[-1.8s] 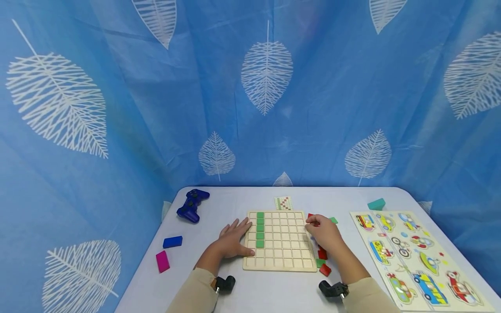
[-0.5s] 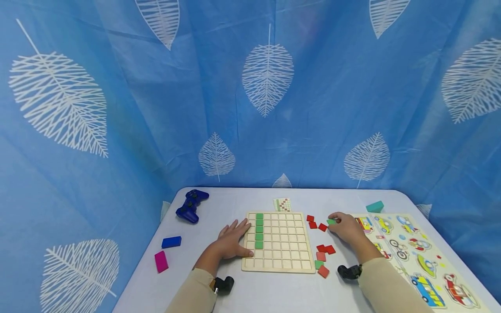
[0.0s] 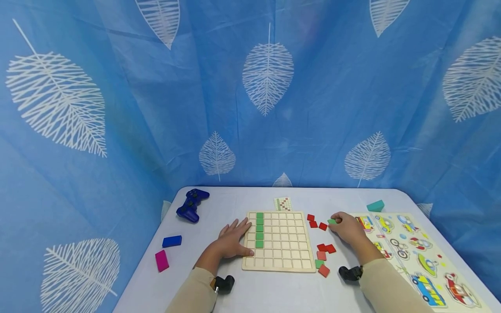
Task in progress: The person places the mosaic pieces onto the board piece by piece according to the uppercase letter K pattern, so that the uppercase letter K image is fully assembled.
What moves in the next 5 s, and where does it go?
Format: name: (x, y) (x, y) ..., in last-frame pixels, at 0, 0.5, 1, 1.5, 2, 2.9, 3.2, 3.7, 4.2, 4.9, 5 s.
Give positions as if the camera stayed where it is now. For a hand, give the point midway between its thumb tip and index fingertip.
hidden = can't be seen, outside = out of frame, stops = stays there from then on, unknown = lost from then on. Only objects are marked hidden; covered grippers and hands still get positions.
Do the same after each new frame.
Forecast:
green square mosaic tile: (332, 222) (332, 222) (311, 218) (273, 232) (260, 248) (260, 252) stops
right hand: (333, 224) (334, 226) (313, 221) (272, 235) (258, 253) (262, 257) (261, 257) (261, 257) (274, 252) (318, 253) (321, 255)

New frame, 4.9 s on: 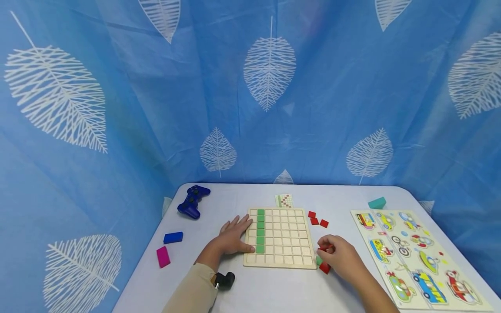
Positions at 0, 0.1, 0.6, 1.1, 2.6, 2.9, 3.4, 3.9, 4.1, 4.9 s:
green square mosaic tile: (319, 260) (319, 260) (320, 259) (320, 258) (321, 257) (321, 259) (322, 258) (306, 251) (294, 253) (260, 259)
right hand: (319, 250) (321, 252) (321, 262) (324, 261) (324, 262) (324, 265) (324, 263) (309, 255) (296, 257) (262, 265)

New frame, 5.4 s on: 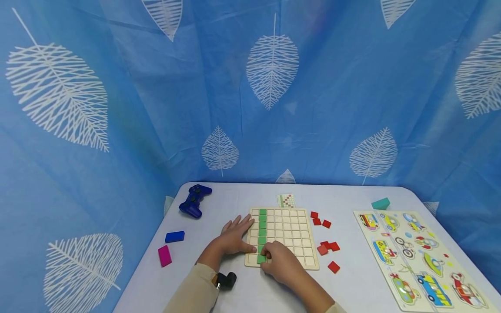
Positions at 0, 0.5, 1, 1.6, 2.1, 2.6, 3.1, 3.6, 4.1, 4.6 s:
red square mosaic tile: (323, 250) (323, 250) (323, 250) (323, 250) (323, 250) (323, 250) (323, 250) (324, 251) (323, 245) (298, 235)
right hand: (264, 265) (263, 264) (264, 263) (264, 262) (272, 254) (313, 245) (320, 252) (321, 254) (321, 249) (296, 237)

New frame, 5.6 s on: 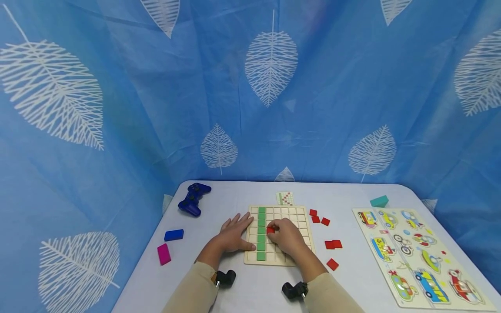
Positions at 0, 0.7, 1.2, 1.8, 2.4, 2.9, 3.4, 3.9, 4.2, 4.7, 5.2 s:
red square mosaic tile: (329, 244) (329, 244) (329, 244) (329, 244) (329, 244) (330, 244) (330, 244) (326, 238) (307, 229) (283, 223) (278, 223)
right hand: (269, 233) (269, 232) (271, 230) (292, 230) (329, 239) (329, 247) (330, 247) (325, 241) (307, 231) (282, 225) (278, 225)

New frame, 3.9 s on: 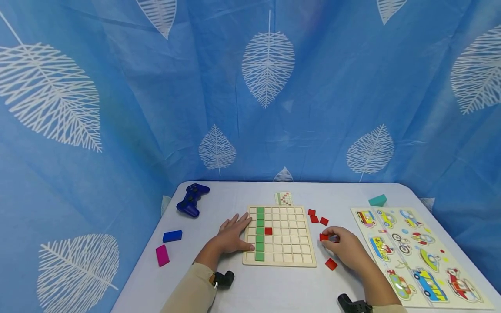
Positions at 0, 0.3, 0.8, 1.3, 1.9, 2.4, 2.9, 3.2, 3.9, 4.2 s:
red square mosaic tile: (324, 237) (305, 228) (281, 223) (276, 223) stops
red square mosaic tile: (324, 221) (324, 221) (324, 221) (324, 221) (324, 221) (324, 221) (324, 221) (324, 221) (324, 219) (314, 212)
right hand: (323, 241) (305, 231) (280, 225) (276, 225) (278, 223) (308, 217) (324, 221) (324, 224) (324, 223) (313, 216)

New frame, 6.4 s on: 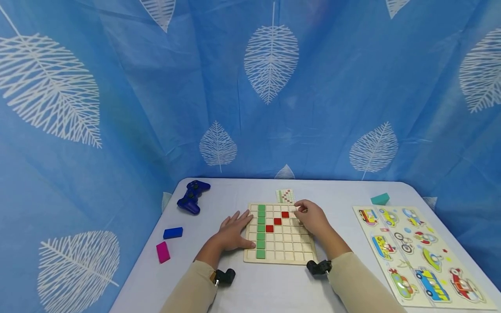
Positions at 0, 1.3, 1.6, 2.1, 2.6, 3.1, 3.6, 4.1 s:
red square mosaic tile: hidden (316, 216) (315, 215) (315, 215) (316, 209) (293, 206) stops
right hand: (297, 209) (317, 219) (317, 219) (317, 218) (316, 212) (294, 208) stops

